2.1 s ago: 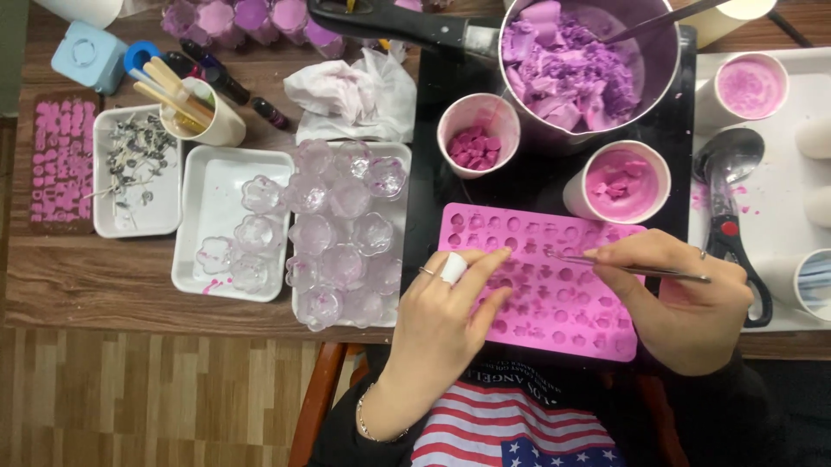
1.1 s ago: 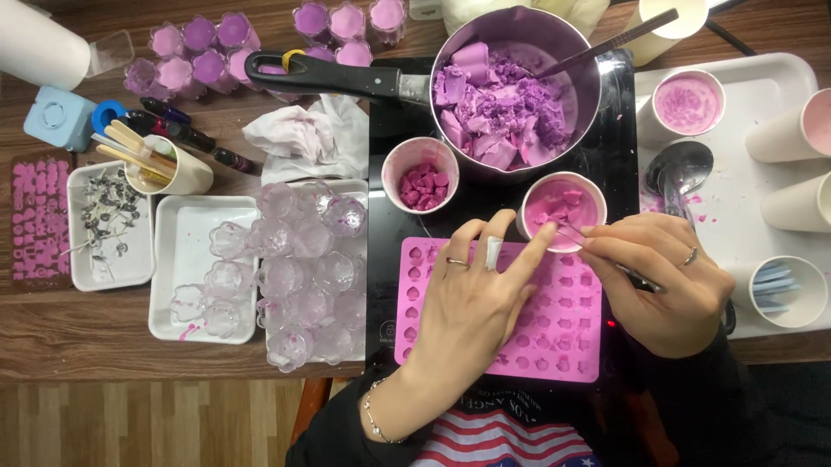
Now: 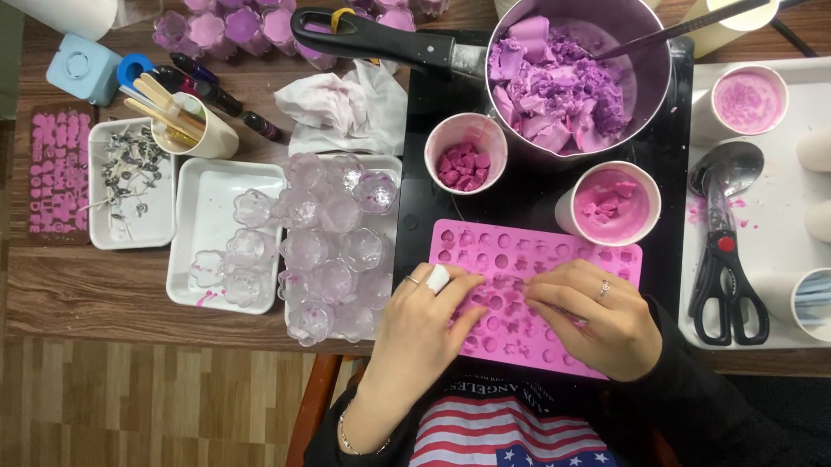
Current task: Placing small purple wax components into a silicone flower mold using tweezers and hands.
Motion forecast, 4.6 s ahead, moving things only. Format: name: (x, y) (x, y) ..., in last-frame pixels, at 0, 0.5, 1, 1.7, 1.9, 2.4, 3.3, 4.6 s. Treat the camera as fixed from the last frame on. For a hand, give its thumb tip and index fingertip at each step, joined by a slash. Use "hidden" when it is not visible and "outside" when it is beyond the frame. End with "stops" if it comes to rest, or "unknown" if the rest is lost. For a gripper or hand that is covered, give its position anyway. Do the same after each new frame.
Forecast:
metal tweezers: (571, 309) (568, 305) (701, 276) (567, 301) (565, 297) (568, 304) (663, 248) (576, 320)
left hand: (484, 311)/(478, 280) (493, 310)/(488, 290) (481, 309)/(485, 293) (475, 306)/(483, 288) (482, 303)/(481, 290) (475, 294)/(471, 284) (584, 224)/(586, 210) (487, 306)/(492, 289)
right hand: (532, 305)/(531, 290) (533, 299)/(532, 286) (636, 261)/(654, 252) (536, 297)/(539, 283) (536, 295)/(538, 283) (538, 300)/(533, 285) (638, 238)/(654, 228) (546, 319)/(545, 306)

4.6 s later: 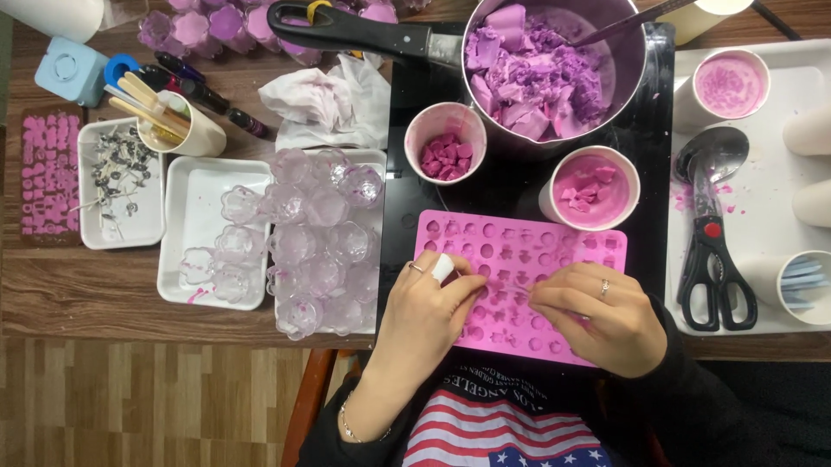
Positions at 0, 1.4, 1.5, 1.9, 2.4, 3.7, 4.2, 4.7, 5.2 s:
metal tweezers: (566, 307) (566, 298) (571, 296) (633, 280) (680, 211) (652, 326) (641, 333) (639, 333) (647, 331)
left hand: (478, 296)/(483, 279) (500, 297)/(493, 279) (504, 298)/(499, 279) (551, 279)/(543, 262) (582, 196)/(578, 192) (564, 330)/(568, 309) (564, 330)/(567, 309) (563, 328)/(569, 309) (570, 329)/(570, 309)
right hand: (537, 307)/(535, 295) (535, 301)/(538, 287) (540, 301)/(545, 288) (587, 276)/(603, 268) (635, 214)/(658, 195) (630, 331)/(629, 316) (618, 335)/(621, 324) (610, 334)/(610, 324) (624, 334)/(623, 319)

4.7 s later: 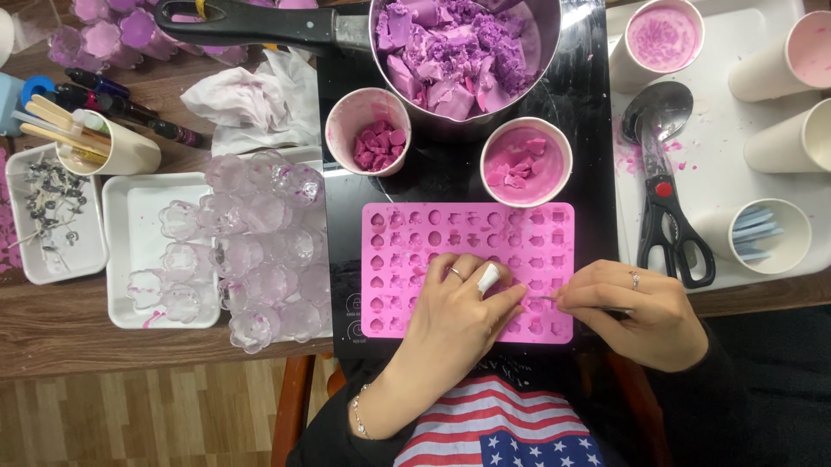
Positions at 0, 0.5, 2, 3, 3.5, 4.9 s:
pink silicone mold: (467, 272) (467, 272) (466, 273) (472, 289) stops
metal tweezers: (595, 305) (601, 301) (529, 268) (492, 277) (464, 256) (621, 179)
left hand: (519, 309)/(523, 289) (525, 309)/(524, 288) (428, 276)/(396, 228) (387, 268)/(389, 250) (389, 266)/(396, 260) (383, 265)/(393, 267)
right hand: (568, 309)/(565, 299) (579, 308)/(576, 293) (508, 276)/(508, 260) (465, 291)/(457, 270) (444, 272)/(437, 253) (585, 182)/(593, 167)

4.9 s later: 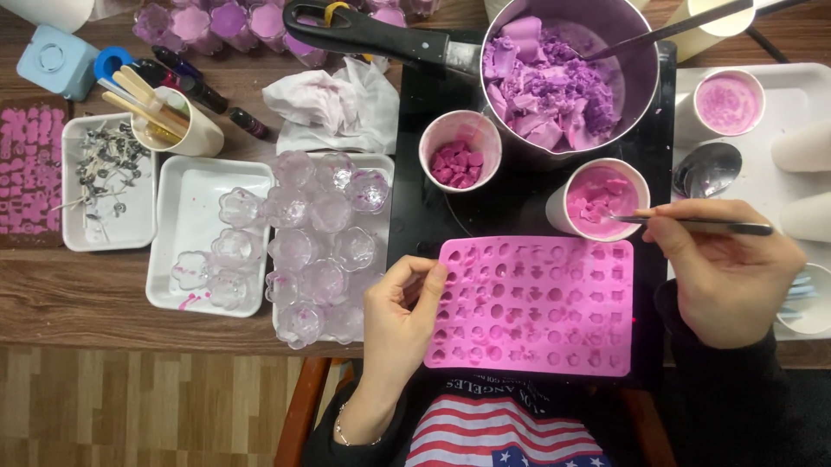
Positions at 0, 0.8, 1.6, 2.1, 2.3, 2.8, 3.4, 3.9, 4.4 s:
metal tweezers: (692, 222) (688, 236) (567, 292) (552, 285) (549, 287) (551, 290) (547, 298) stops
left hand: (445, 270)/(451, 274) (442, 269)/(447, 275) (442, 267)/(442, 268) (473, 290)/(437, 245) (470, 288)/(428, 236) (470, 287)/(433, 240) (467, 287)/(423, 233) stops
right hand: (655, 220)/(665, 207) (646, 232)/(658, 215) (533, 296)/(536, 286) (532, 295)/(531, 277) (531, 296)/(530, 278) (530, 297)/(531, 283) (526, 300)/(525, 287) stops

